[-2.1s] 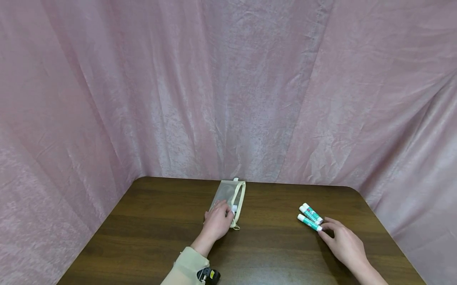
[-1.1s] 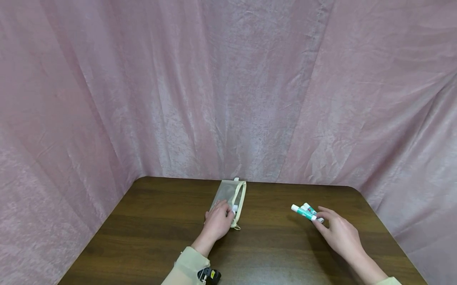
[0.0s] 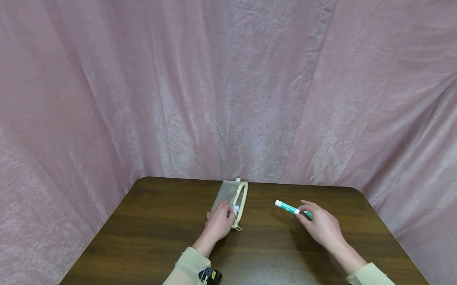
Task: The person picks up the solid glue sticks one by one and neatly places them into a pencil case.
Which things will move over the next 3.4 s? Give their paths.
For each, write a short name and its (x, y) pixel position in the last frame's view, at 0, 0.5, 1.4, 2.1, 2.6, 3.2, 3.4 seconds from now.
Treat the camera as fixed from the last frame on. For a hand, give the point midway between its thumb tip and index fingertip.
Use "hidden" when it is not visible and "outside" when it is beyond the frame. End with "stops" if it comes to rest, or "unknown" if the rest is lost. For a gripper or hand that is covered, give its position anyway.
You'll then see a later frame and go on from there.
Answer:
green and white glue stick: (287, 207) (279, 207) (262, 206) (254, 205) (248, 204) (243, 204) (241, 204)
right hand: (294, 214) (286, 212) (269, 210) (260, 207) (255, 206) (249, 206) (248, 206)

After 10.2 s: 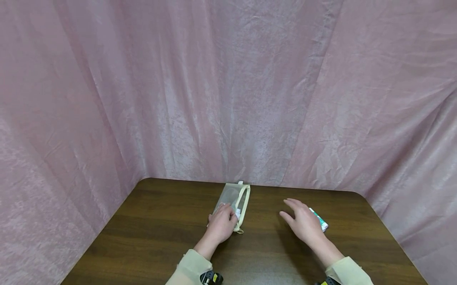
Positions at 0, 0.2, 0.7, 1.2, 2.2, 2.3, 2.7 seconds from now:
right hand: (281, 206) (284, 206) (294, 209) (304, 211) (318, 219) stops

